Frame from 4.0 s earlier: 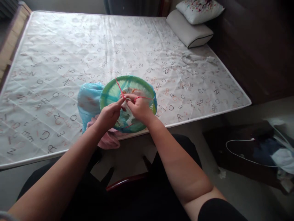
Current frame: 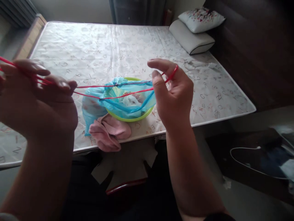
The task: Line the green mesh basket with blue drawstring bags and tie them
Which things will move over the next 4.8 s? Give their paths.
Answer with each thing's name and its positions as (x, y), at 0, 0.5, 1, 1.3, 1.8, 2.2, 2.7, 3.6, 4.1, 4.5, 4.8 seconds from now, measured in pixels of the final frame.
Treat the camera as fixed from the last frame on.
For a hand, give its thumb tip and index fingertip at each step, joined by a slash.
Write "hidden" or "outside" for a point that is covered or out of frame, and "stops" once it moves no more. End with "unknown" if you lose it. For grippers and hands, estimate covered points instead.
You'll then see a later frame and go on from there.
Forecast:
blue drawstring bag with trash: (128, 99) (123, 101) (122, 99) (131, 102) (128, 106) (124, 101) (122, 101) (125, 105) (121, 101) stops
right hand: (156, 73)/(147, 66) (139, 89)/(115, 77) (154, 87)/(138, 81) (162, 78)/(153, 70) (139, 79)/(134, 83) (152, 73)/(144, 78) (135, 84)/(132, 89) (131, 101)/(128, 101) (127, 110)/(128, 110) (126, 112)/(127, 112) (133, 104)/(131, 105)

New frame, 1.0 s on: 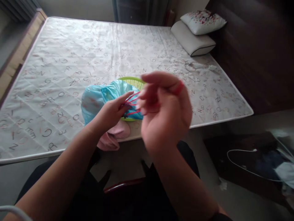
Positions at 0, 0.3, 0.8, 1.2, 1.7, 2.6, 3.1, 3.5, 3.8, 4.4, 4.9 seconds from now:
blue drawstring bag with trash: (123, 98) (131, 102) (129, 105) (124, 100) (123, 100) (126, 105) (121, 100) (122, 100) (122, 100) (121, 104) (121, 106)
left hand: (130, 107)/(133, 95) (116, 91)/(120, 81) (128, 104)/(129, 91) (129, 107)/(136, 102) (135, 116)/(131, 121) (127, 101)/(121, 112) (117, 89)/(118, 97) (115, 89)/(116, 97) (117, 89)/(116, 99) (123, 96)/(122, 104) (120, 97)/(123, 103)
right hand: (156, 87)/(140, 80) (163, 78)/(155, 70) (140, 78)/(135, 82) (153, 73)/(145, 77) (136, 84)/(133, 89) (131, 100)/(128, 101) (127, 109)/(128, 110) (126, 111)/(127, 111) (133, 104)/(132, 104) (123, 110)/(124, 106) (126, 106)/(124, 106)

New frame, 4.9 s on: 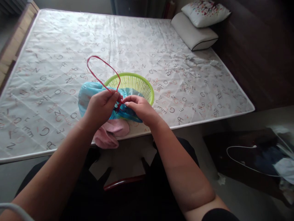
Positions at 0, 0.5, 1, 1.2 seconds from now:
left hand: (118, 93)/(121, 100) (121, 97)/(125, 103) (123, 99)/(125, 107) (127, 104)/(128, 110)
right hand: (124, 104)/(122, 104) (123, 95)/(121, 98) (131, 90)/(132, 93) (129, 93)/(133, 94)

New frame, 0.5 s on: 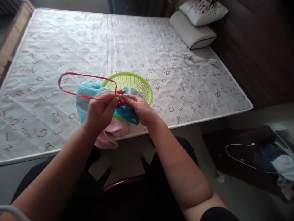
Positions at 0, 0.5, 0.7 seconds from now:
left hand: (119, 97)/(123, 103) (121, 99)/(122, 107) (125, 104)/(125, 110)
right hand: (120, 95)/(119, 98) (129, 90)/(129, 92) (127, 92)/(131, 94)

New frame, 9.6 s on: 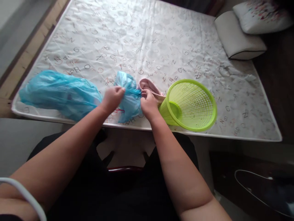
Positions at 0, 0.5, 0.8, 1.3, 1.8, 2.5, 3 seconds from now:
small blue drawstring bag: (128, 97) (123, 98) (124, 102) (125, 108) (125, 107) (122, 110) (122, 111)
left hand: (126, 91)/(122, 97) (110, 75)/(105, 79) (106, 73)/(103, 65) (134, 91)/(133, 91) unknown
right hand: (141, 98)/(139, 92) (134, 94)/(135, 91) unknown

